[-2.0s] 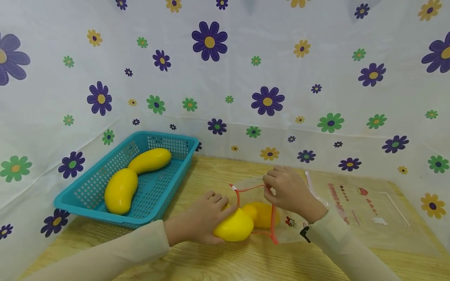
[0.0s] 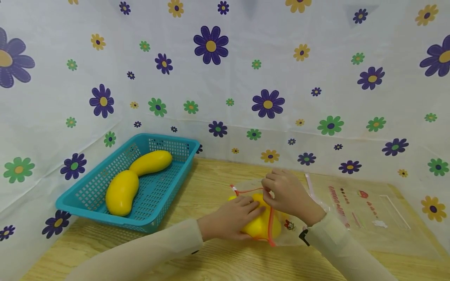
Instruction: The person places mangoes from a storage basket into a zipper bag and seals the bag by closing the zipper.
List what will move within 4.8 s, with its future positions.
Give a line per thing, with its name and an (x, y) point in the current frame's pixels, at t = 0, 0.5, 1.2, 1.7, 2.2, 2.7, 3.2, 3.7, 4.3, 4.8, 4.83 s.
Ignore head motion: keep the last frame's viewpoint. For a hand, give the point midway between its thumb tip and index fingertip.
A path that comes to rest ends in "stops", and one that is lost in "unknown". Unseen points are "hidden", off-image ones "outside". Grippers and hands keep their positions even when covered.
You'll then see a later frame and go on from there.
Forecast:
yellow mango: (257, 219) (263, 218) (264, 217) (268, 218) stops
yellow mango: hidden hidden hidden hidden hidden hidden (265, 194) (266, 194) (263, 195) (256, 197) (256, 197)
clear cartoon-print bag with orange zipper: (276, 215) (275, 214) (276, 215) (276, 216) (278, 216) (279, 216) (277, 216) (276, 215) (271, 211) (267, 209) (267, 209)
left hand: (250, 218) (255, 218) (240, 213) (238, 215) (226, 191) (228, 187) (224, 187) (222, 187) (216, 191) (215, 210) (215, 210)
right hand: (256, 188) (257, 188) (257, 188) (256, 189) (258, 191) (257, 193) (260, 207) (258, 227) (265, 236) (270, 235) (272, 235)

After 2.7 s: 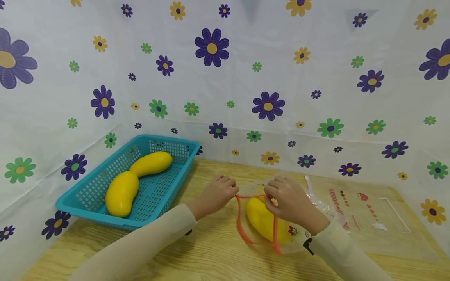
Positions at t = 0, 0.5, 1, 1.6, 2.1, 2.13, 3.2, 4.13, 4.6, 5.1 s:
yellow mango: (269, 220) (268, 223) (266, 220) (266, 218) (267, 220) (267, 220) (274, 216) stops
yellow mango: hidden (265, 196) (266, 196) (263, 196) (256, 199) stops
clear cartoon-print bag with orange zipper: (278, 218) (276, 218) (276, 216) (271, 213) (267, 211) (267, 211) (270, 208) stops
left hand: (228, 188) (224, 188) (222, 188) (216, 193) (215, 211) (215, 212) (224, 207) (222, 209) (221, 211) (220, 212)
right hand: (257, 195) (260, 209) (258, 229) (265, 238) (270, 237) (271, 237) (245, 221) (236, 216) (228, 214) (229, 216)

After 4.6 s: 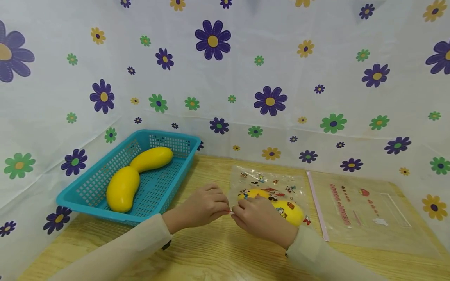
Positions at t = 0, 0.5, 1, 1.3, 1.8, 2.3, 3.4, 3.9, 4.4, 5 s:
yellow mango: (278, 212) (279, 213) (281, 207) (280, 207) (280, 207) (279, 207) (279, 205) (279, 207) (275, 210) (267, 215)
yellow mango: (260, 195) (260, 195) (257, 192) (255, 192) (254, 193) (252, 194) stops
clear cartoon-print bag with orange zipper: (271, 203) (271, 204) (270, 198) (269, 194) (269, 193) (269, 196) (267, 197) (267, 199) (265, 201) (262, 205)
left hand: (222, 207) (221, 208) (227, 199) (231, 192) (232, 189) (228, 180) (234, 172) (239, 173) (233, 183) (223, 193)
right hand: (229, 210) (230, 212) (238, 204) (242, 197) (241, 194) (252, 189) (260, 180) (258, 183) (261, 192) (265, 206)

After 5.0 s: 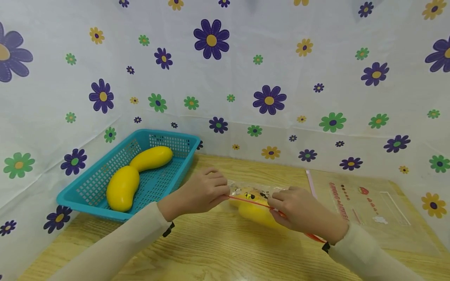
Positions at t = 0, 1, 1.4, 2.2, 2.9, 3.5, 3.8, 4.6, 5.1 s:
yellow mango: (266, 214) (258, 227) (257, 227) (251, 214) (246, 208) (247, 207) (243, 202) (234, 188) (234, 188)
yellow mango: (250, 196) (246, 203) (244, 202) (237, 192) (233, 186) (233, 185) (230, 182) (223, 170) (221, 170)
clear cartoon-print bag with orange zipper: (261, 204) (257, 212) (257, 213) (247, 203) (243, 196) (243, 196) (239, 192) (230, 181) (229, 182)
left hand: (221, 192) (227, 217) (223, 220) (216, 211) (212, 205) (216, 208) (213, 203) (195, 197) (195, 202)
right hand: (263, 205) (254, 227) (258, 234) (270, 225) (267, 223) (262, 220) (260, 215) (247, 200) (245, 200)

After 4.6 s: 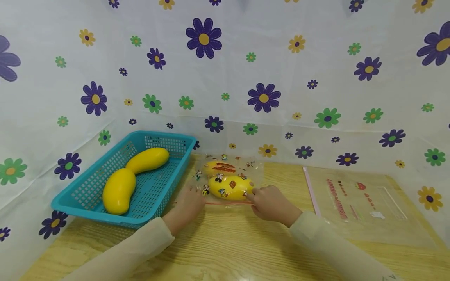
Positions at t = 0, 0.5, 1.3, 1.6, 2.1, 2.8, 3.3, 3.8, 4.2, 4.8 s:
left hand: (193, 197) (192, 202) (192, 204) (195, 204) (211, 199) (250, 209) (241, 208) (238, 212) (247, 210) (255, 206)
right hand: (244, 199) (242, 199) (250, 210) (251, 212) (257, 204) (296, 182) (301, 195) (301, 196) (303, 195) (304, 189)

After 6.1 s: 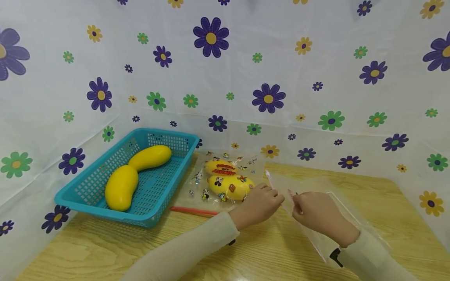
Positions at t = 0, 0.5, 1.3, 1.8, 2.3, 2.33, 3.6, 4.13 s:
clear strawberry-print bag with pink zipper: (328, 219) (326, 219) (320, 209) (316, 208) (315, 205) (315, 205) (320, 211) (320, 208)
left hand: (269, 198) (266, 197) (264, 206) (271, 217) (259, 217) (259, 217) (265, 215) (265, 222)
right hand: (288, 205) (291, 207) (297, 187) (294, 190) (302, 184) (302, 184) (298, 189) (298, 188)

